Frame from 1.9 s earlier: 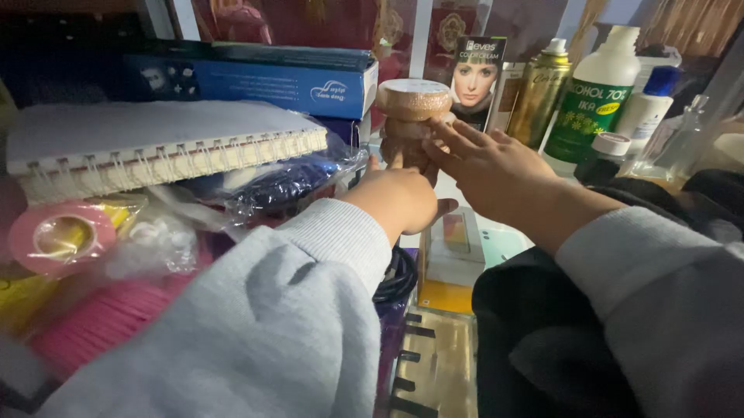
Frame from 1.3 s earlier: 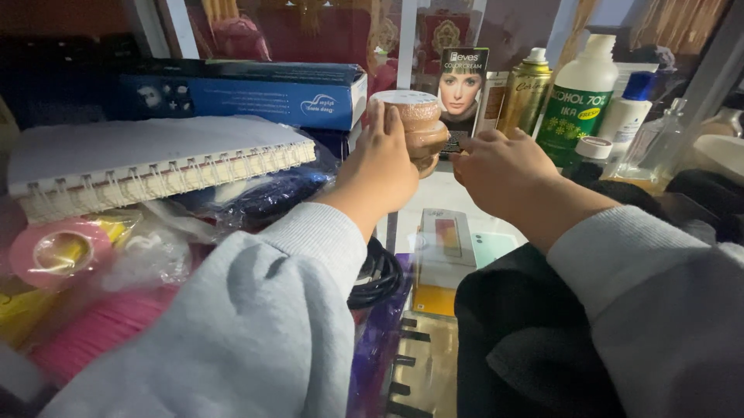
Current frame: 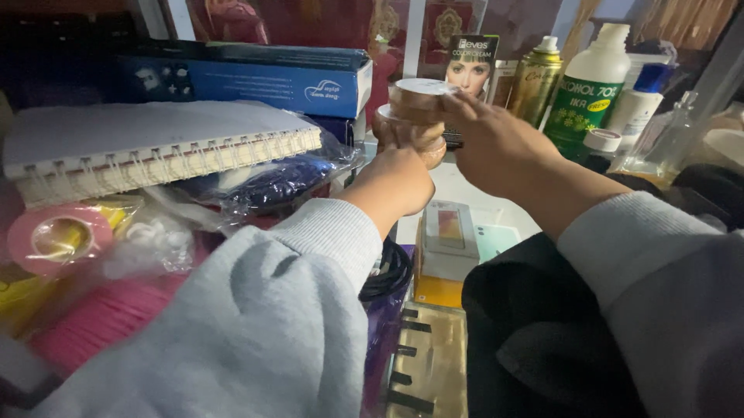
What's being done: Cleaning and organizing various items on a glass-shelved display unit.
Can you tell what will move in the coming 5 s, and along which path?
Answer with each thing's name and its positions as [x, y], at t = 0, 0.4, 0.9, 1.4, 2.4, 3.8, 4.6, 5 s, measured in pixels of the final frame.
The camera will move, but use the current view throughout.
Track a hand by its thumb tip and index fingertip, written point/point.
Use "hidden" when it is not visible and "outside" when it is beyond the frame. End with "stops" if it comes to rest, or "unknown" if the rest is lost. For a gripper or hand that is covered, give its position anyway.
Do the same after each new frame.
stack of plastic-wrapped tan tape rolls: [414, 125] [415, 123] [416, 127] [394, 129] [401, 125] [427, 134] stops
brown tape roll: hidden hidden hidden [502, 162] [479, 149] [467, 109] [437, 74] [405, 72]
left hand: [414, 180]/[401, 158] [421, 189]/[422, 162] [435, 194]/[400, 186] [422, 190]/[408, 172] [415, 179]/[415, 177] [446, 119]/[437, 82] [450, 130]/[461, 100] [401, 153]/[412, 124]
right hand: [463, 151]/[451, 93] [467, 155]/[425, 106] [477, 181]/[458, 157] [429, 203]/[409, 177] [479, 165]/[507, 163] [479, 136]/[480, 79] [471, 96]/[472, 64] [443, 139]/[441, 57]

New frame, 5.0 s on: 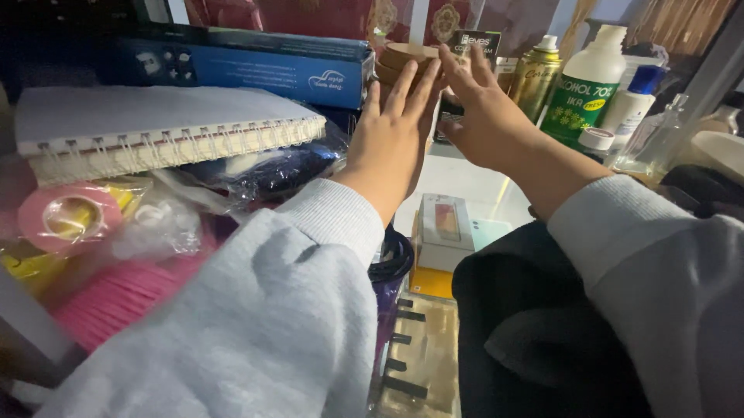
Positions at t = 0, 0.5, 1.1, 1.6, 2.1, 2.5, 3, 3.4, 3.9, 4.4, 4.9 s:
brown tape roll: [408, 62] [411, 61] [401, 59] [400, 60] [411, 61] [408, 59] [419, 62] [424, 58] [427, 65] [409, 67] [409, 67]
dark grey cloth: [541, 319] [541, 319] [541, 319] [541, 319] [541, 319] [541, 319] [541, 319] [541, 319] [541, 319] [541, 319] [568, 297]
left hand: [401, 143]/[413, 114] [422, 120]/[436, 68] [425, 111]/[435, 70] [425, 139]/[444, 76] [416, 125]/[449, 66] [425, 116]/[440, 40] [406, 62]/[402, 47] [434, 72]/[407, 31] [433, 72]/[412, 38] [444, 152]/[440, 145] [452, 149]/[422, 132]
right hand: [443, 131]/[445, 48] [450, 147]/[462, 55] [464, 156]/[475, 80] [464, 168]/[472, 95] [465, 170]/[469, 98] [464, 171]/[466, 105] [464, 171]/[463, 100] [459, 162]/[451, 79] [458, 163]/[456, 79] [503, 165]/[500, 147] [558, 191]/[547, 181]

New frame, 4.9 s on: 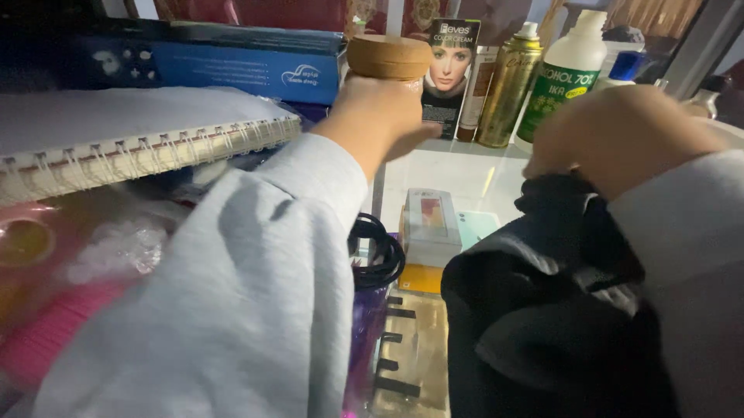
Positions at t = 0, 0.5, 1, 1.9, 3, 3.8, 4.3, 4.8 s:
dark grey cloth: [552, 296] [542, 294] [511, 267] [541, 289] [556, 315] [510, 302] [556, 241] [544, 241]
coiled black cable: [374, 252] [374, 252] hidden hidden [420, 232] [431, 161] [473, 173] [455, 176]
left hand: [431, 144]/[399, 126] [451, 105]/[405, 76] [508, 235]/[435, 227] [393, 242]/[365, 213] [443, 268]/[405, 228] [418, 131]/[417, 117] [475, 151]/[472, 147] [447, 129]/[441, 122]
right hand: [540, 183]/[529, 173] [453, 223]/[421, 187] [430, 315]/[403, 266] [463, 281]/[462, 245] [479, 280]/[484, 233] [456, 254]/[463, 194] [539, 157]/[601, 91] [507, 182]/[555, 115]

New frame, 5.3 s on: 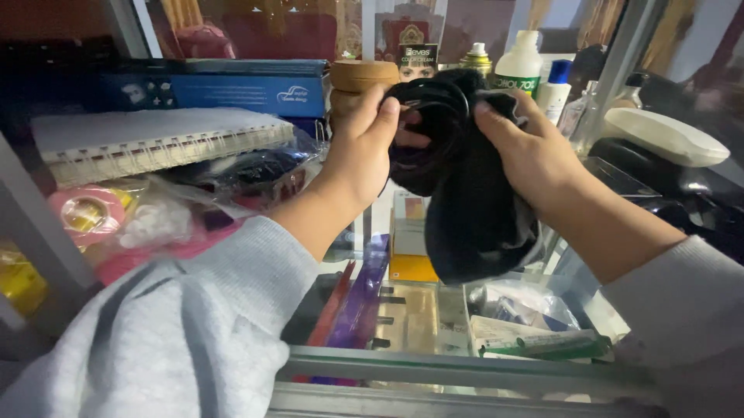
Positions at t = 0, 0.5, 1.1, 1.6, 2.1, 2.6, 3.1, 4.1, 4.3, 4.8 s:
dark grey cloth: [479, 186] [475, 187] [482, 183] [467, 231] [467, 231] [461, 226] [451, 229] [464, 233] [468, 198] [476, 181]
coiled black cable: [427, 130] [417, 129] [423, 138] [415, 103] [437, 131] [496, 158] [514, 173] hidden hidden hidden
white spiral notebook: [163, 139] [163, 139] [163, 139] [163, 139] [163, 139] [163, 139] [163, 139] [163, 139] [163, 139] [145, 133]
left hand: [396, 99]/[410, 86] [394, 95]/[415, 94] [414, 119]/[416, 101] [384, 81]/[392, 76] [395, 91]/[406, 125] [404, 167]/[383, 163] [400, 164]/[378, 152] [272, 141]/[264, 126] [248, 149]/[227, 120] [213, 125]/[172, 100]
right hand: [485, 108]/[484, 95] [453, 151]/[489, 92] [461, 130]/[499, 94] [477, 117]/[509, 18] [481, 147]/[482, 115] [529, 173]/[531, 176] [518, 188]/[541, 177] [436, 223]/[446, 176] [463, 201]/[483, 174] [463, 209]/[470, 163]

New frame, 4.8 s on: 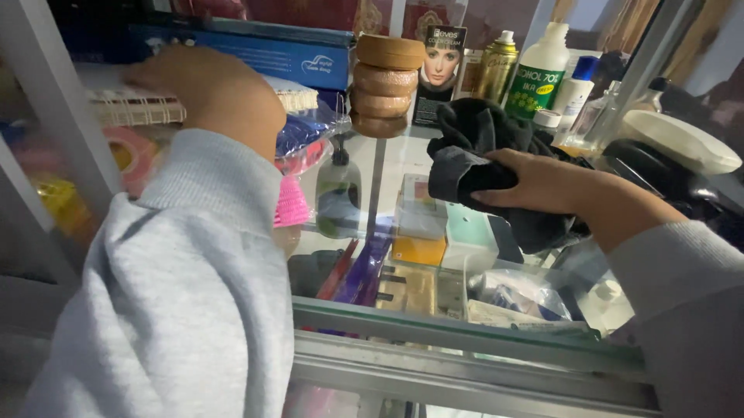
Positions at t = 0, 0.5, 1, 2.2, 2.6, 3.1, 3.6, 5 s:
dark grey cloth: [498, 172] [496, 191] [492, 194] [476, 121] [433, 180] [531, 134] [451, 166] [580, 81]
white spiral notebook: [180, 95] [189, 87] [203, 64] [453, 194] [467, 85] [480, 171] hidden [479, 164]
left hand: [239, 96]/[201, 67] [264, 78]/[245, 59] [270, 39]/[273, 44] [382, 68]/[373, 91] [370, 76]/[363, 92] [390, 85]/[381, 101] [367, 71]/[422, 107] [393, 103]/[374, 104]
right hand: [479, 201]/[489, 157] [484, 209]/[498, 178] [471, 219]/[491, 168] [483, 157]/[472, 87] [447, 230]/[436, 191] [534, 143]/[539, 90] [452, 225]/[410, 187] [533, 110]/[519, 108]

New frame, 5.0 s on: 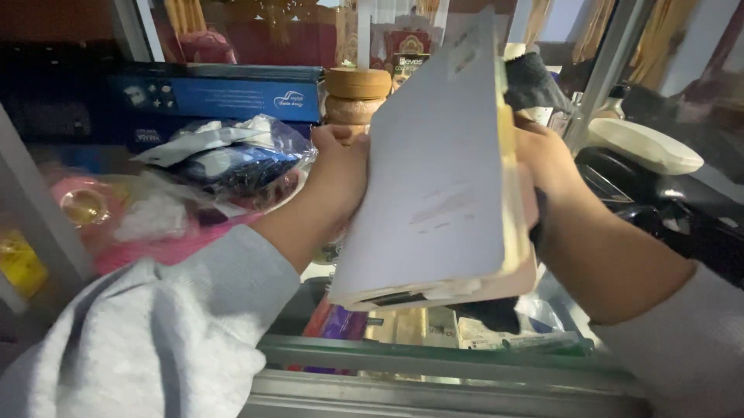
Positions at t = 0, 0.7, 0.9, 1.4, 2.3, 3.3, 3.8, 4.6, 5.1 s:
dark grey cloth: [532, 99] [513, 111] [467, 114] [423, 219] [511, 99] [418, 175] [496, 137] [431, 156] [485, 149]
white spiral notebook: [436, 186] [398, 219] [393, 221] [379, 279] [412, 222] [349, 83] [421, 163] [390, 95] [419, 168]
left hand: [362, 128]/[346, 129] [405, 102]/[446, 132] [386, 83]/[421, 111] [378, 126]/[397, 159] [407, 138]/[403, 135] [358, 94]/[362, 100] [369, 92]/[353, 92] [372, 99]/[349, 100] [381, 95]/[356, 89]
right hand: [498, 125]/[485, 124] [493, 106]/[562, 53] [448, 133]/[476, 89] [417, 260]/[428, 231] [540, 110]/[592, 30] [394, 281]/[369, 234] [492, 125]/[510, 76] [404, 224]/[408, 189] [482, 141]/[507, 104]

